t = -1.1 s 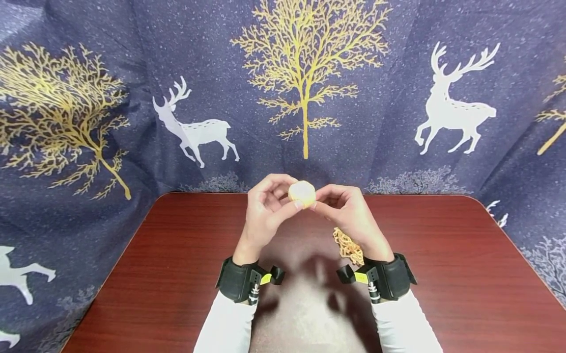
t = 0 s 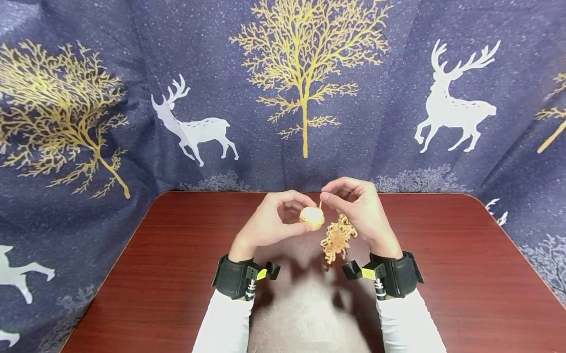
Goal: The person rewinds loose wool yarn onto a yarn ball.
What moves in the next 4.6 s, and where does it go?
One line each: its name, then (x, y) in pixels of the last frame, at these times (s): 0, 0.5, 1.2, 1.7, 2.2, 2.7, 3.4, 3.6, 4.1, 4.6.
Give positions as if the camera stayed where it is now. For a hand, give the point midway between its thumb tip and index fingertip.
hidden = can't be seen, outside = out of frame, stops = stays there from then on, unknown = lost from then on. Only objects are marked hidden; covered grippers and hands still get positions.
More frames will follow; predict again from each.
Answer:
small yellow yarn ball: (312, 218) (305, 196) (301, 195) (313, 217) (307, 203) (287, 178) (304, 216) (297, 196) (273, 178) (237, 171)
left hand: (313, 219) (302, 196) (303, 194) (315, 216) (305, 202) (285, 178) (303, 216) (291, 196) (266, 177) (231, 170)
right hand: (322, 195) (314, 201) (309, 205) (320, 199) (317, 201) (308, 208) (315, 202) (310, 204) (312, 203) (371, 196)

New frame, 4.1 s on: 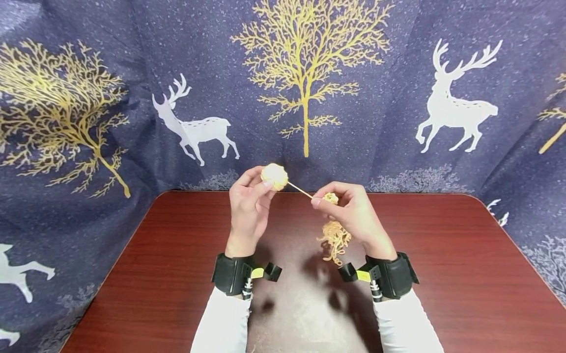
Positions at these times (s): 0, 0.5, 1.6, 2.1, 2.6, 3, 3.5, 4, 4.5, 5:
small yellow yarn ball: (274, 177) (237, 170) (286, 185) (292, 185) (295, 188) (292, 183) (298, 195) (310, 223) (301, 188) (297, 191)
tangle of loose yellow yarn: (336, 238) (348, 231) (345, 236) (341, 249) (342, 248) (342, 249) (341, 245) (346, 236) (343, 243) (340, 244)
left hand: (267, 176) (232, 170) (281, 183) (289, 184) (292, 185) (289, 182) (297, 194) (309, 224) (296, 189) (295, 191)
right hand: (313, 203) (372, 196) (322, 189) (302, 201) (304, 205) (302, 208) (308, 204) (323, 195) (308, 204) (308, 207)

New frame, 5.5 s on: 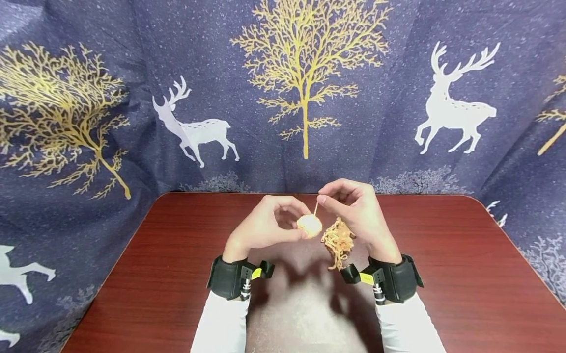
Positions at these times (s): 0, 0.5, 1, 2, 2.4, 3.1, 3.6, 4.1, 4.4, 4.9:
small yellow yarn ball: (310, 226) (303, 203) (286, 178) (303, 223) (300, 210) (288, 181) (235, 166) (227, 168) (261, 172) (288, 181)
tangle of loose yellow yarn: (338, 241) (336, 245) (330, 248) (334, 242) (333, 243) (332, 244) (341, 236) (351, 240) (346, 240) (346, 240)
left hand: (308, 227) (299, 202) (282, 178) (302, 223) (298, 204) (280, 180) (230, 164) (223, 164) (257, 169) (284, 179)
right hand: (319, 198) (308, 203) (299, 212) (314, 203) (308, 205) (302, 207) (343, 203) (388, 207) (363, 215) (313, 197)

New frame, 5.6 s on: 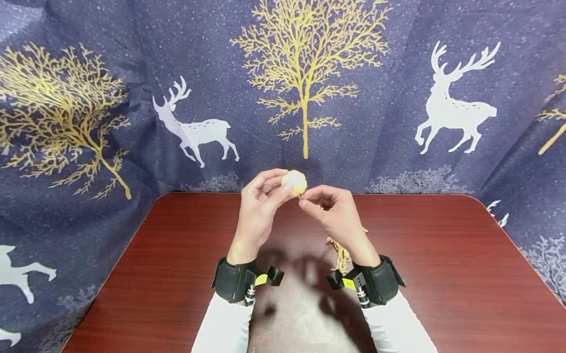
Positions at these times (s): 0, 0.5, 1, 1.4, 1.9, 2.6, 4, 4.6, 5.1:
small yellow yarn ball: (294, 183) (296, 192) (310, 220) (296, 193) (289, 184) (308, 220) (299, 196) (311, 221) (312, 218)
tangle of loose yellow yarn: (341, 253) (340, 247) (342, 241) (340, 246) (335, 248) (336, 242) stops
left hand: (289, 180) (296, 189) (311, 217) (291, 192) (286, 183) (308, 217) (298, 194) (310, 221) (308, 210)
right hand: (299, 203) (307, 201) (317, 195) (307, 202) (302, 208) (315, 200) (312, 200) (318, 198) (315, 197)

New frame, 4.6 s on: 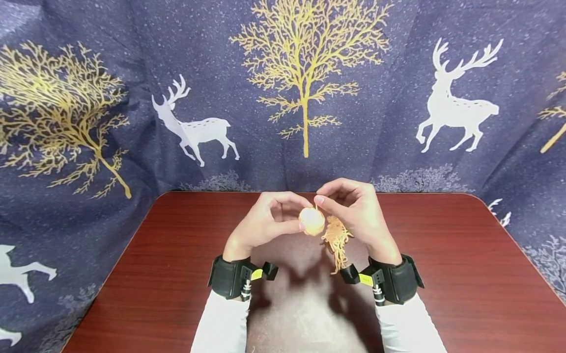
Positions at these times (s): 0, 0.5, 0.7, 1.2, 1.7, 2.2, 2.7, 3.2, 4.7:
small yellow yarn ball: (311, 221) (312, 217) (312, 213) (311, 211) (302, 193) (296, 187) (310, 221) (303, 198) (286, 179)
left hand: (310, 220) (308, 209) (310, 209) (310, 208) (297, 194) (294, 188) (309, 222) (297, 197) (282, 177)
right hand: (318, 197) (316, 196) (317, 195) (319, 193) (310, 200) (309, 203) (320, 196) (312, 200) (303, 209)

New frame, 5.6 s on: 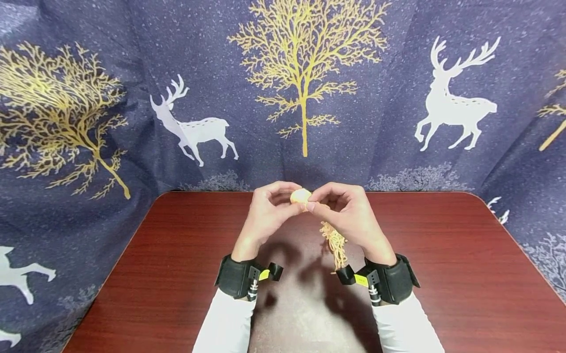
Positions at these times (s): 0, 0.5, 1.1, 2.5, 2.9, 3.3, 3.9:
small yellow yarn ball: (301, 199) (312, 222) (298, 190) (309, 219) (310, 220) (308, 211) (294, 179)
left hand: (303, 198) (311, 222) (293, 191) (309, 218) (310, 219) (305, 209) (289, 180)
right hand: (308, 205) (318, 196) (306, 204) (317, 200) (318, 199) (316, 197) (303, 206)

